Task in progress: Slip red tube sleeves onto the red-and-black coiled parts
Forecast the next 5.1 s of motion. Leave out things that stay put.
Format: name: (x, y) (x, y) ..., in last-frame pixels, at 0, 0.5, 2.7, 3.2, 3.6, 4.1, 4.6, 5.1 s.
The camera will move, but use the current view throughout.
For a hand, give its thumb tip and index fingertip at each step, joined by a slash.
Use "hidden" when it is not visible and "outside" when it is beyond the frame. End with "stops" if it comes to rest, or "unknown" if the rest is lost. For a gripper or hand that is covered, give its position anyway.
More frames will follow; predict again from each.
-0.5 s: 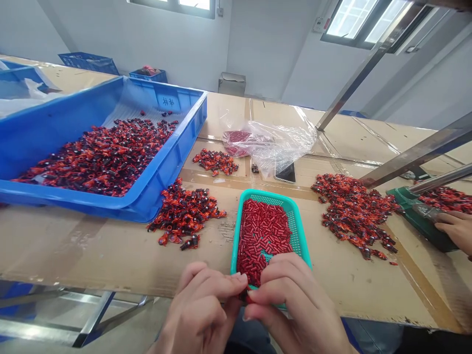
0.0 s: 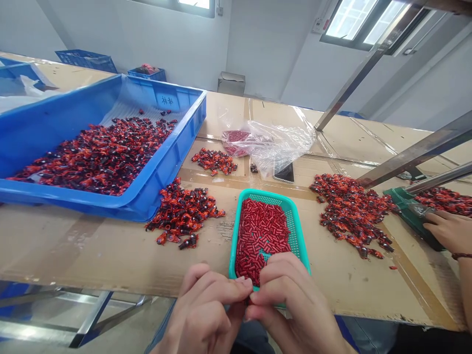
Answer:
red-and-black coiled part: (257, 300) (272, 307) (278, 280) hidden hidden hidden hidden hidden
red-and-black coiled part: (189, 241) (189, 241) (189, 241) (193, 243) (205, 266) (228, 292) (287, 257) (320, 238)
left hand: (239, 296)/(236, 327) (251, 298)/(263, 305) (236, 310)/(247, 308) (187, 247)/(193, 244) (212, 271)/(202, 269) (219, 286)/(210, 319) unknown
right hand: (252, 314)/(259, 304) (275, 300)/(263, 278) (283, 293)/(268, 271) (338, 223)/(344, 219) (270, 244)/(270, 257) (249, 303)/(253, 317) (243, 306)/(253, 321) (268, 325)/(257, 315)

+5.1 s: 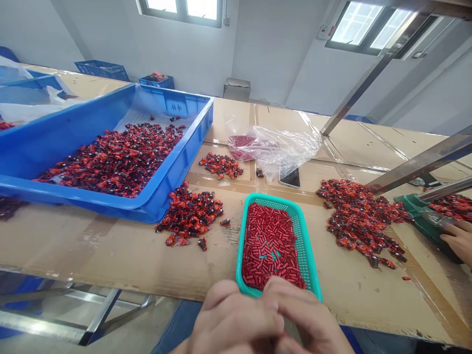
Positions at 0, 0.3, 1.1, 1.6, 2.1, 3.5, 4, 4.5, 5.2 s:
red-and-black coiled part: (330, 244) (343, 237) hidden hidden hidden hidden hidden hidden hidden
red-and-black coiled part: (225, 223) (227, 229) (234, 251) (244, 284) (250, 292) (263, 313) (261, 307) (260, 300) hidden
left hand: (260, 317)/(268, 318) (218, 232)/(235, 225) (228, 252)/(232, 253) (234, 281)/(231, 308) (233, 285)/(228, 325) (246, 301)/(239, 347) (255, 307)/(255, 338) (246, 298)/(233, 338) (196, 248)/(209, 248)
right hand: (278, 328)/(266, 319) (333, 238)/(338, 240) (269, 253)/(267, 262) (262, 288)/(257, 295) (263, 295)/(257, 300) (263, 326)/(260, 309) (270, 324)/(256, 340) (265, 299)/(256, 331) (332, 236)/(337, 235)

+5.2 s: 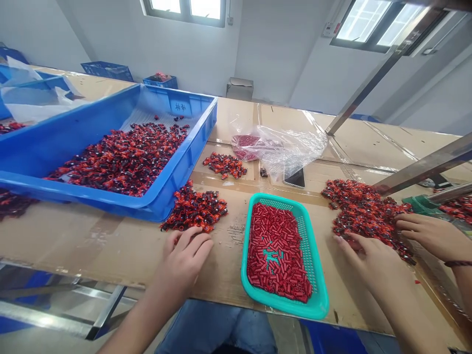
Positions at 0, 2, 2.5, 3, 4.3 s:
right hand: (338, 237)/(342, 236) (254, 337)/(259, 318) (285, 304)/(274, 277) (325, 244)/(326, 233) (274, 261)/(269, 256)

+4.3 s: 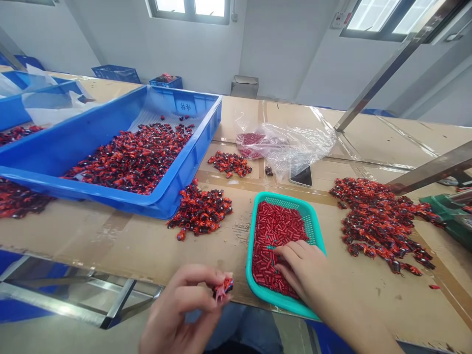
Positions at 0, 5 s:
red-and-black coiled part: (223, 287) (278, 317)
left hand: (214, 294)/(220, 306) (249, 318)/(259, 322)
right hand: (279, 260)/(275, 255) (274, 322)/(261, 319)

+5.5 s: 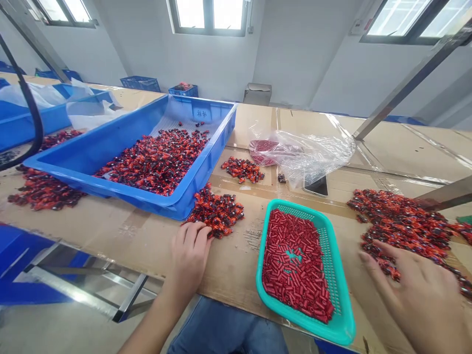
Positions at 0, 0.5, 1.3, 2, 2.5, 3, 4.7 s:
red-and-black coiled part: hidden (233, 268) (264, 313) (287, 349) (361, 248) hidden hidden
red-and-black coiled part: (195, 235) (195, 235) (195, 235) (195, 235) (199, 237) (202, 239) (308, 296)
left hand: (209, 234)/(212, 230) (241, 272)/(231, 265) (248, 301)/(243, 345) (260, 325)/(270, 334) (203, 250)/(212, 242) (198, 242)/(201, 235) (239, 296)/(258, 295)
right hand: (363, 257)/(371, 245) (285, 267)/(286, 277) (281, 316)/(278, 331) (267, 353)/(263, 332) (351, 253)/(352, 249) (302, 262)/(299, 256) (302, 311)/(292, 286)

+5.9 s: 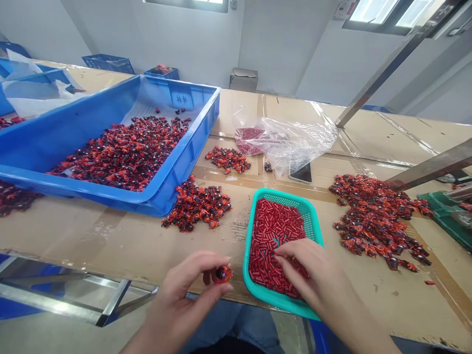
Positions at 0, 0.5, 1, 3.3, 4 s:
red-and-black coiled part: (221, 274) (244, 298) (263, 320) hidden hidden
left hand: (225, 275)/(231, 264) (229, 299)/(240, 306) (246, 309)/(249, 304) unknown
right hand: (280, 258)/(276, 262) (246, 311)/(252, 322) (263, 342)/(254, 329) (283, 342)/(264, 326) (290, 251)/(286, 241)

